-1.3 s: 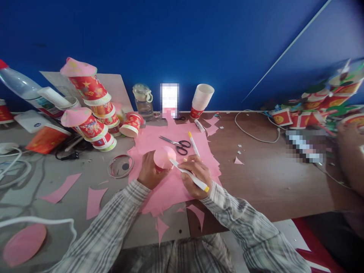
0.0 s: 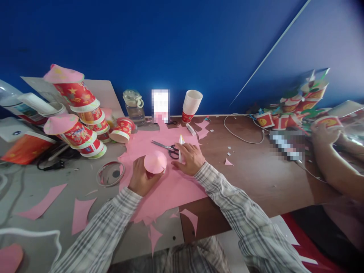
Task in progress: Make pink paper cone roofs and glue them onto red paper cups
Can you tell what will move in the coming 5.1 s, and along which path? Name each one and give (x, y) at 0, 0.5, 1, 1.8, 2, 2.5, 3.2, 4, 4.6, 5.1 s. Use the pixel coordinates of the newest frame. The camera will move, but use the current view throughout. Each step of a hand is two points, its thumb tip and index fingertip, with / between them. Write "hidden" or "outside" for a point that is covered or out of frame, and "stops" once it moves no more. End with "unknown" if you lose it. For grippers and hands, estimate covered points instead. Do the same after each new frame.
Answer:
white marker with yellow end: (180, 152) (176, 145) (174, 146) (173, 147) stops
pale yellow marker cap: (178, 165) (178, 165) (178, 165) (178, 165) (179, 167) (176, 160) (179, 157) (183, 129) (177, 135) (176, 138)
right hand: (171, 162)/(175, 144) (163, 154)/(174, 145) (163, 156)/(172, 145) (178, 168)/(179, 163) (179, 166)/(178, 165) (176, 161)/(173, 160) (181, 154)/(180, 155) (190, 130)/(181, 130) (180, 132)/(175, 134) (182, 135)/(174, 138)

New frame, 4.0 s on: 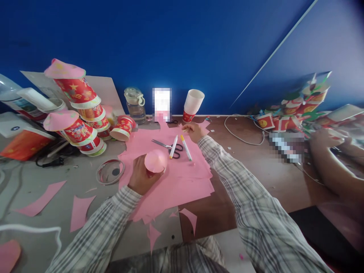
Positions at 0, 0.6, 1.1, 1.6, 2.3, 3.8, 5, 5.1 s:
white marker with yellow end: (173, 146) (173, 146) (173, 148) (173, 149) (174, 146) (179, 135) stops
white marker with green end: (187, 150) (187, 150) (187, 150) (187, 150) (187, 150) (189, 153) (187, 140) (187, 140)
pale yellow marker cap: (184, 129) (178, 135) (177, 138) (177, 138) (177, 138) (172, 127) stops
right hand: (190, 131)/(182, 130) (181, 132)/(175, 134) (183, 135)/(175, 137) (193, 134)/(186, 128) (166, 160)/(167, 153) (185, 145)/(180, 142) (191, 146)/(189, 139) (189, 143)/(188, 137)

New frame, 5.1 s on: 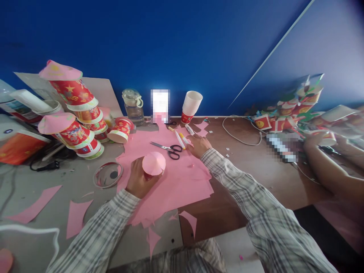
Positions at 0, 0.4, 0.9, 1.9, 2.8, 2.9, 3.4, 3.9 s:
white marker with yellow end: (179, 139) (178, 138) (176, 137) (174, 134) hidden hidden hidden hidden
left hand: (161, 173)/(151, 158) (160, 173)/(152, 158) (161, 173)/(151, 159) (161, 174)/(151, 158) (162, 180)/(148, 154) (162, 179)/(148, 154) (162, 179)/(148, 155) (163, 182)/(149, 155)
right hand: (187, 144)/(186, 139) (183, 145)/(181, 138) (185, 144)/(181, 135) (181, 136)/(179, 132) (169, 125)/(166, 118) (169, 125)/(167, 117) (161, 138)/(164, 134) (166, 126)/(162, 116)

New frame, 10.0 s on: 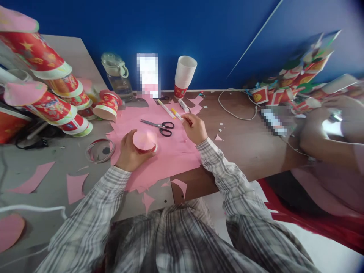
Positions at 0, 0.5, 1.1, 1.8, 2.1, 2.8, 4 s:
white marker with green end: (179, 117) (179, 116) (180, 114) (181, 115) (184, 114) (188, 112) (187, 115)
right hand: (183, 122)/(180, 119) (183, 120)/(182, 113) (185, 121)/(183, 113) (177, 120)/(176, 113) (179, 116)/(177, 111) (183, 109)/(183, 111) (184, 118)/(180, 111)

